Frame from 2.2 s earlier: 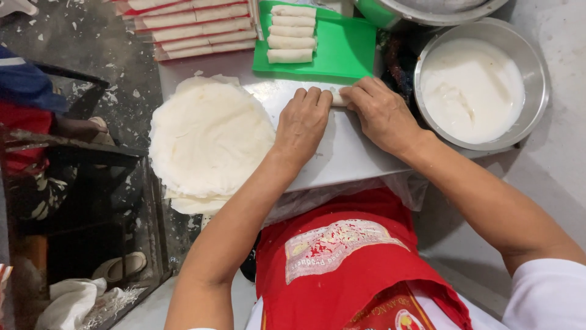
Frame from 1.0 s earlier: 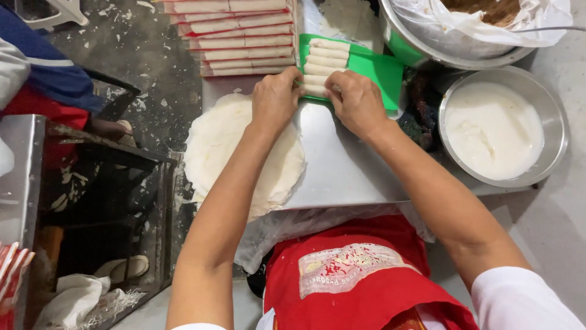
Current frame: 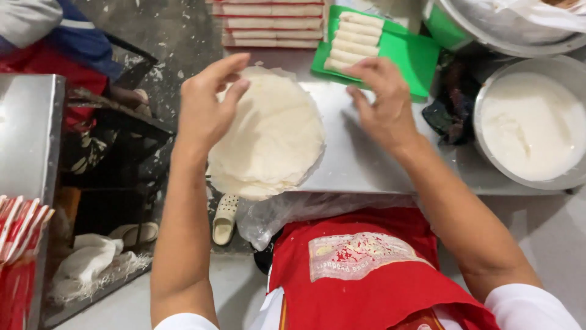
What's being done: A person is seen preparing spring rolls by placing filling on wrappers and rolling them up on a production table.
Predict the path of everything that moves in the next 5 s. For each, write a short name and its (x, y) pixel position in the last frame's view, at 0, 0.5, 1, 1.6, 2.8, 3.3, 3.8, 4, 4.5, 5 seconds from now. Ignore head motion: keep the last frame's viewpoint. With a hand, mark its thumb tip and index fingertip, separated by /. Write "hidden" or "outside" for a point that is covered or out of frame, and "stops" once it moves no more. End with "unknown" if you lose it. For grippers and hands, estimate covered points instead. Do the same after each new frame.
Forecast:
thin spring roll wrapper: (266, 130) (261, 129) (393, 141) (387, 147) stops
metal fork: outside outside outside outside outside outside outside outside (550, 58) (430, 178)
dollop of brown filling: hidden hidden hidden hidden hidden hidden hidden hidden (504, 27) (378, 164)
left hand: (247, 82)/(248, 54) (263, 171)/(251, 145) (333, 96)/(340, 96) (362, 180)/(363, 190) (371, 193)/(369, 192) (367, 191)/(366, 191) (372, 190)/(372, 192) (372, 185)/(374, 191) (377, 183)/(371, 187) (377, 173)/(372, 174)
right hand: (349, 87)/(345, 70) (270, 151)/(271, 152) (412, 103)/(404, 97) (467, 151)/(485, 139) (425, 107)/(440, 84) unknown

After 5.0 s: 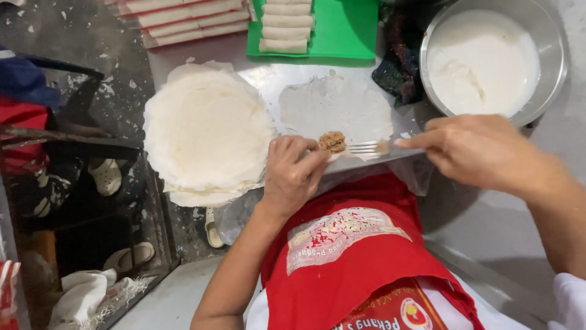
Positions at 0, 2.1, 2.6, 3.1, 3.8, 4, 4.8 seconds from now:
thin spring roll wrapper: (335, 117) (335, 117) (331, 112) (335, 120) (339, 119) (339, 116) (321, 117)
left hand: (329, 153)/(324, 156) (333, 159)/(326, 159) (325, 114)/(322, 101) (335, 141)/(330, 141) (333, 126)/(337, 123) (333, 126)/(354, 119) (305, 128)/(313, 129)

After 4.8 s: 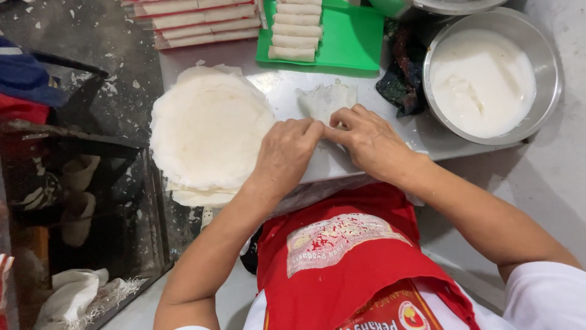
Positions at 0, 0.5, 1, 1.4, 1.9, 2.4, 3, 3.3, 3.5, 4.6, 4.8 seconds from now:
thin spring roll wrapper: (326, 122) (337, 125) (336, 116) (335, 109) (338, 100) (339, 87) (338, 73) (344, 20) (339, 17) stops
left hand: (310, 132)/(317, 133) (331, 138)/(329, 132) (329, 124)/(325, 121) (324, 104)/(323, 111) (318, 100)/(324, 98) (324, 94)/(326, 83) (329, 57)/(326, 60) (300, 78)/(312, 48) (302, 81)/(310, 53) (154, 170)/(128, 149) (142, 163)/(122, 149)
right hand: (338, 132)/(321, 134) (341, 139)/(340, 130) (341, 118)/(342, 118) (345, 113)/(343, 112) (352, 105)/(348, 101) (351, 95)/(351, 90) (351, 80)/(351, 67) (356, 28)/(360, 14) (359, 21)/(351, 15) (203, 182)/(202, 177) (206, 169)/(208, 167)

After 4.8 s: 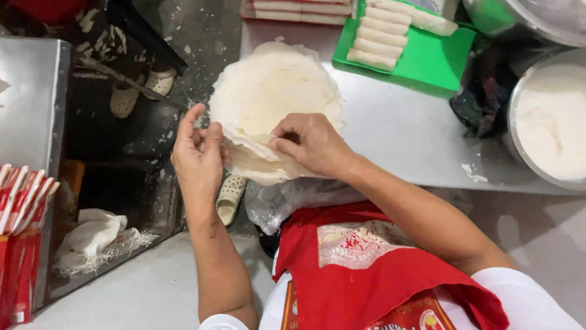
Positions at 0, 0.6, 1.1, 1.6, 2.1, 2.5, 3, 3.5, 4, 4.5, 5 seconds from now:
thin translucent wrapper: (277, 105) (415, 87) (371, 114) (380, 110) (381, 113) (366, 131) (368, 137) (373, 146) (364, 157) (362, 158) (361, 166)
wrinkled cream wrapper: (277, 103) (415, 83) (371, 110) (383, 106) (384, 109) (371, 126) (376, 126) (382, 132) (387, 137) (394, 139) (388, 153)
left hand: (217, 125)/(200, 107) (247, 126)/(229, 94) (326, 136)/(321, 112) (345, 166)/(332, 108) (359, 159)/(322, 96) (343, 147)/(331, 93) (356, 137)/(354, 111) (359, 129)/(369, 128) (355, 129)/(365, 121) (342, 135)/(356, 127) (355, 146)/(372, 124)
right hand: (272, 145)/(274, 143) (414, 75)/(418, 56) (379, 115)/(368, 99) (352, 171)/(355, 152) (367, 141)/(361, 140) (380, 128)/(372, 118) (380, 114)/(373, 120) (368, 133)/(376, 117) (387, 134)/(388, 127) (404, 126)/(391, 112) (398, 146)/(383, 131)

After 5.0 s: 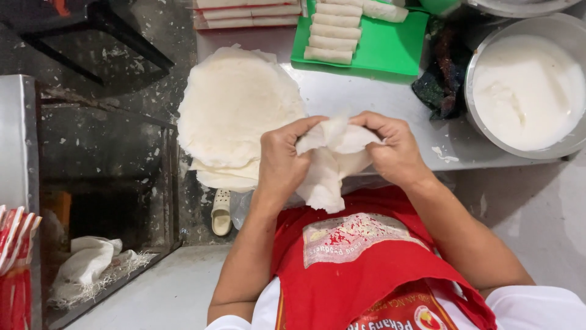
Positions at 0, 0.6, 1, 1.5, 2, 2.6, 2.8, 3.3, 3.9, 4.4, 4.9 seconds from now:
thin translucent wrapper: (325, 163) (329, 143) (334, 147) (334, 140) (334, 137) (338, 138) (331, 139) (332, 144) (320, 159) (368, 171) (373, 130)
wrinkled cream wrapper: (350, 147) (356, 127) (351, 148) (357, 139) (367, 138) (382, 121) (393, 115) (386, 120) (379, 59) (243, 111) (243, 111)
left hand: (316, 144)/(328, 120) (295, 126)/(303, 112) (309, 125)/(321, 103) (293, 116)/(311, 105) (313, 120)/(323, 97) (312, 111)/(322, 105) (297, 109)/(307, 108) (323, 131)/(316, 108) (318, 145)/(324, 147) (346, 167)/(346, 165) (340, 134)/(339, 121)
right hand: (360, 138)/(342, 125) (379, 99)/(368, 94) (351, 127)/(340, 122) (370, 95)/(362, 97) (378, 98)/(374, 106) (424, 84)/(419, 82) (448, 78)/(443, 71) (431, 92)/(424, 75) (430, 27)/(412, 10) (395, 164)/(403, 166) (450, 106)/(458, 79)

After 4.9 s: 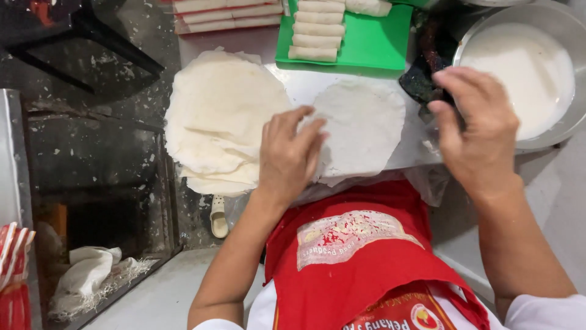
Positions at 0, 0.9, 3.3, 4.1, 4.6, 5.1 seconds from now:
thin translucent wrapper: (357, 128) (344, 130) (350, 132) stops
left hand: (325, 134)/(322, 121) (328, 156)/(352, 142) (334, 172)/(339, 174) (335, 171)/(338, 174) (334, 173)/(337, 173) (342, 156)/(335, 157)
right hand: (433, 101)/(439, 73) (334, 124)/(329, 82) outside unknown

